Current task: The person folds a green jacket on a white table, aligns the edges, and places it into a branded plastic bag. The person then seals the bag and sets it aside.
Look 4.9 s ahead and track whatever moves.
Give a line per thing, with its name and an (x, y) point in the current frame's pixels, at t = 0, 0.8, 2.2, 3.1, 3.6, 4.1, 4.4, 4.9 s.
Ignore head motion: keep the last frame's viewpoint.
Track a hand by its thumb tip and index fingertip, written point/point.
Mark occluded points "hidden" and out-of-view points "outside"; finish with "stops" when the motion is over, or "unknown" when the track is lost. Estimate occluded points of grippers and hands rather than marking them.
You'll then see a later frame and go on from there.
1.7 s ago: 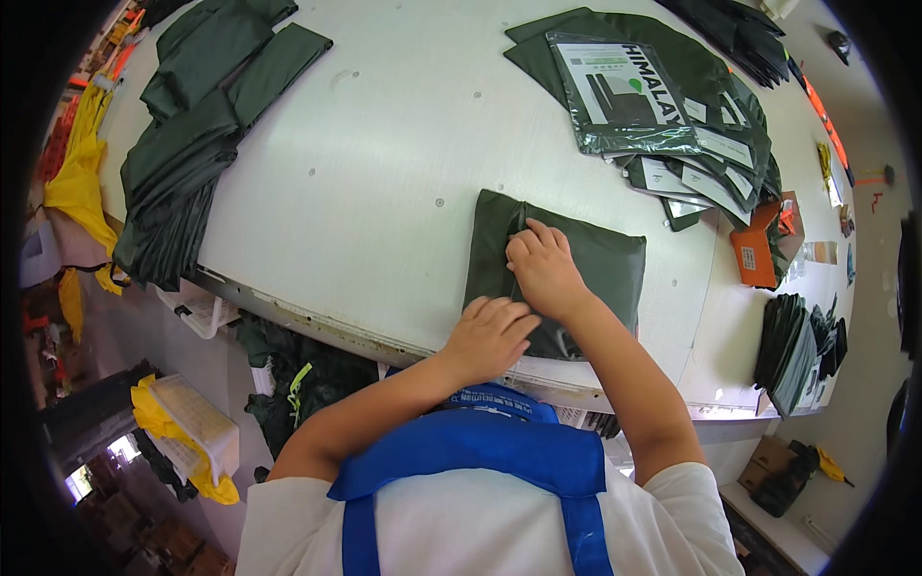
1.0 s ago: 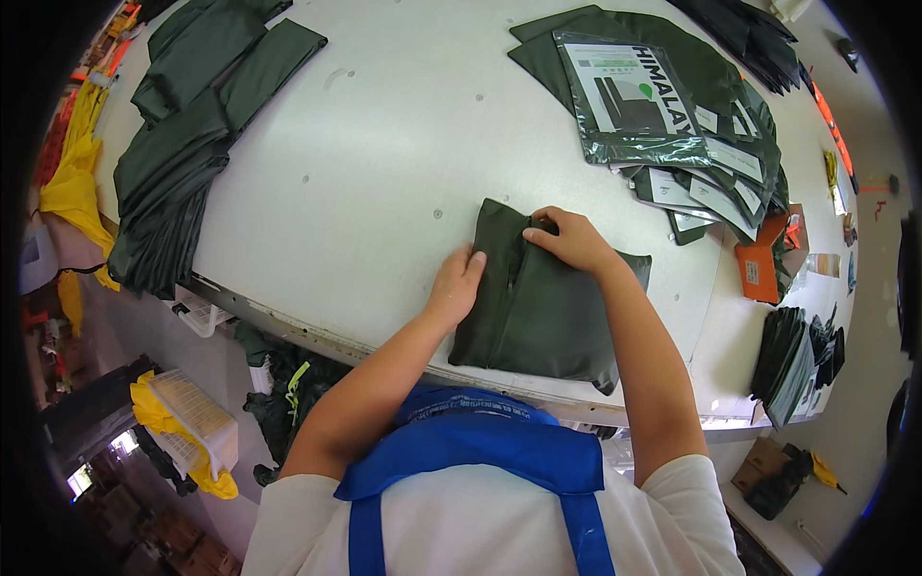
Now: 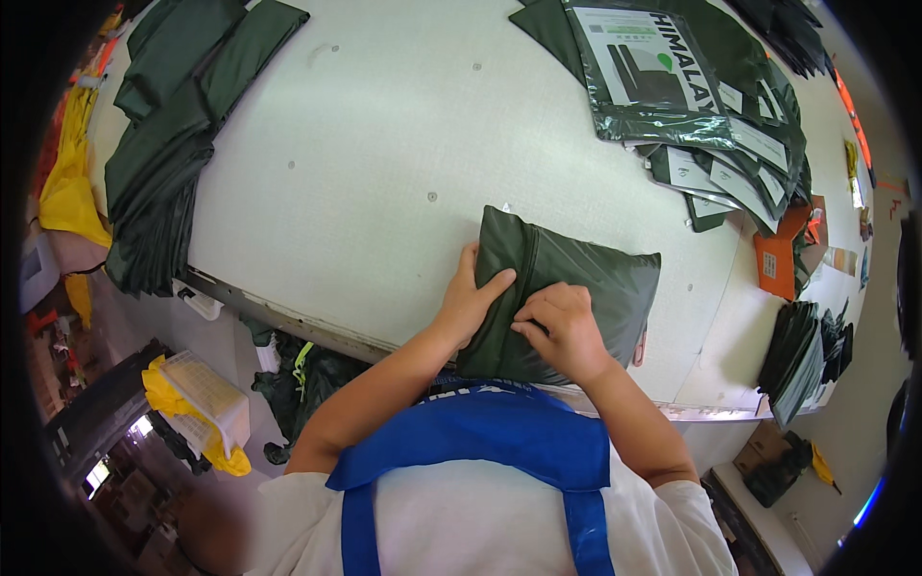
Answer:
green zippered pouch with HIMALAYA label: (559, 300) (720, 472) hidden hidden hidden hidden hidden hidden
green hooded rain jacket: hidden hidden hidden (335, 411) (304, 480) hidden hidden hidden
left hand: (509, 270)/(492, 247) (584, 566)/(668, 518) (481, 426)/(481, 410) (342, 400)/(328, 395) (321, 505)/(310, 497) (296, 540)/(260, 522) (372, 542)/(317, 479) unknown
right hand: (521, 328)/(526, 319) (606, 536)/(677, 466) (565, 399)/(561, 399) (377, 312)/(380, 266) (311, 462)/(277, 428) unknown

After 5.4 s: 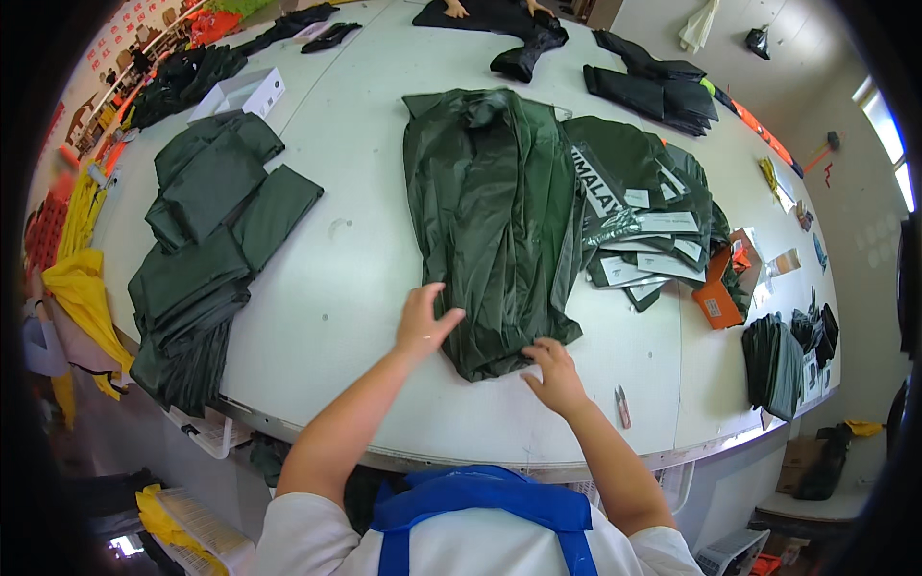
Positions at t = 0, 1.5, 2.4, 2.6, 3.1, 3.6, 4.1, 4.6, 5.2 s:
green hooded rain jacket: (494, 230) (457, 256) (464, 281) (470, 270) (482, 279) (481, 280) (483, 298) (474, 291) (467, 292)
left hand: (460, 312)/(439, 283) (471, 383)/(476, 354) (478, 399)/(466, 353) (471, 451)/(459, 410) (395, 422)/(400, 413) (407, 393)/(393, 376) (402, 407)/(386, 399) (490, 482)/(496, 471) (468, 451)/(471, 423)
right hand: (527, 377)/(531, 341) (507, 405)/(512, 378) (505, 391)/(510, 370) (580, 403)/(580, 402) (611, 390)/(610, 388) (494, 420)/(498, 405) (566, 463)/(564, 459) (583, 420)/(577, 406) (481, 449)/(487, 418)

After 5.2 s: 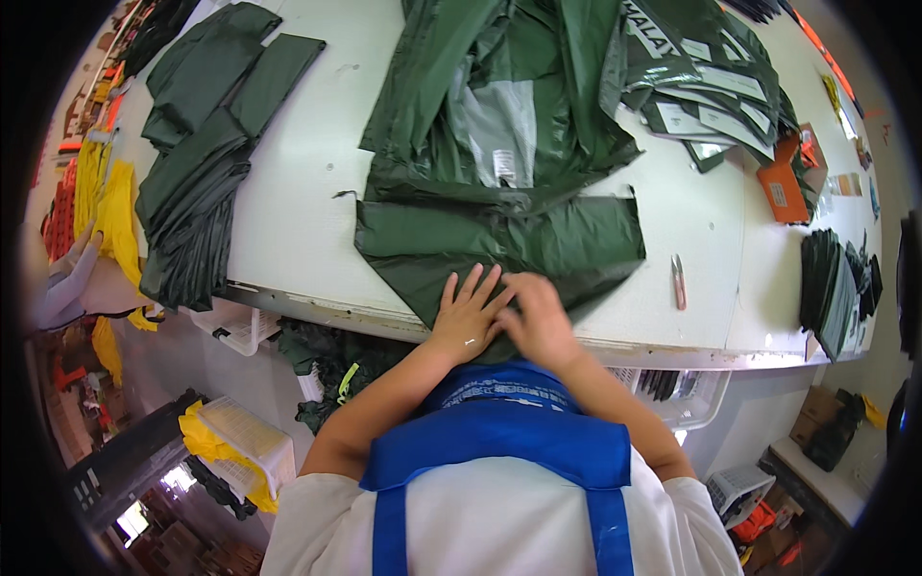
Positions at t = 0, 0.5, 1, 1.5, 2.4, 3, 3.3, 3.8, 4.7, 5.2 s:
green hooded rain jacket: (498, 122) (495, 121) (500, 117) (505, 113) (498, 110) (499, 104) (501, 97) (496, 72) (502, 51) (499, 48)
left hand: (498, 319)/(503, 282) (419, 271)/(392, 242) (519, 278)/(533, 245) (506, 262)/(515, 209) (503, 279)/(516, 250) (501, 291)/(509, 273) (496, 259)/(496, 249) (515, 249)/(512, 237) (503, 205)/(499, 191) (491, 195)/(501, 176)
right hand: (512, 315)/(521, 276) (507, 250)/(513, 209) (599, 233)/(637, 209) (515, 292)/(520, 239) (542, 278)/(546, 266) (543, 283)/(551, 246) (545, 270)/(536, 239) (536, 247)/(534, 228) (540, 215)/(548, 207) (560, 203)/(561, 181)

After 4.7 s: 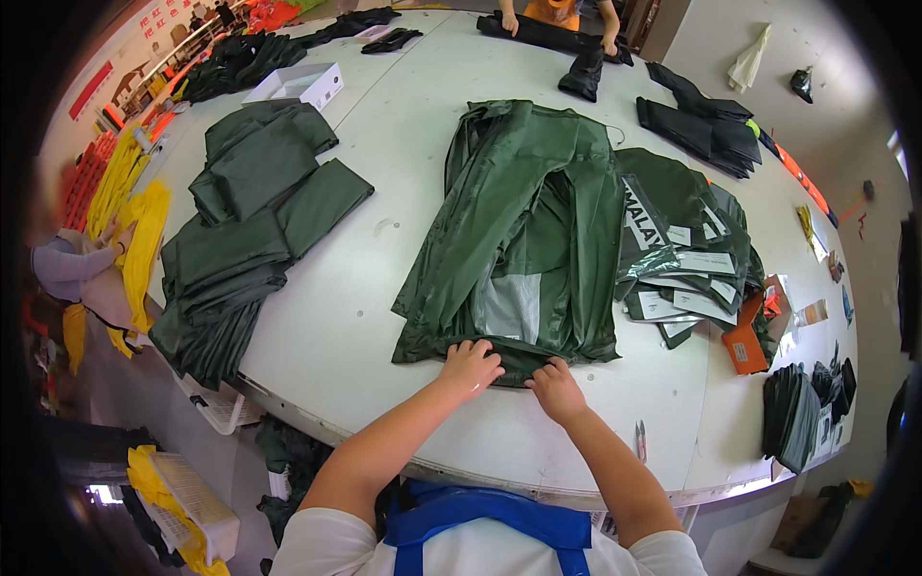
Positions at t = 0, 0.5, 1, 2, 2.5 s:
green hooded rain jacket: (519, 242) (516, 239) (502, 278) (514, 286) (507, 293)
left hand: (499, 376)/(497, 364) (491, 367)/(500, 352) (467, 403)/(460, 397) (542, 409)/(542, 403) (543, 405)/(541, 403)
right hand: (528, 387)/(535, 380) (545, 377)/(549, 359) (526, 407)/(531, 403) (558, 410)/(556, 401) (553, 425)/(565, 423)

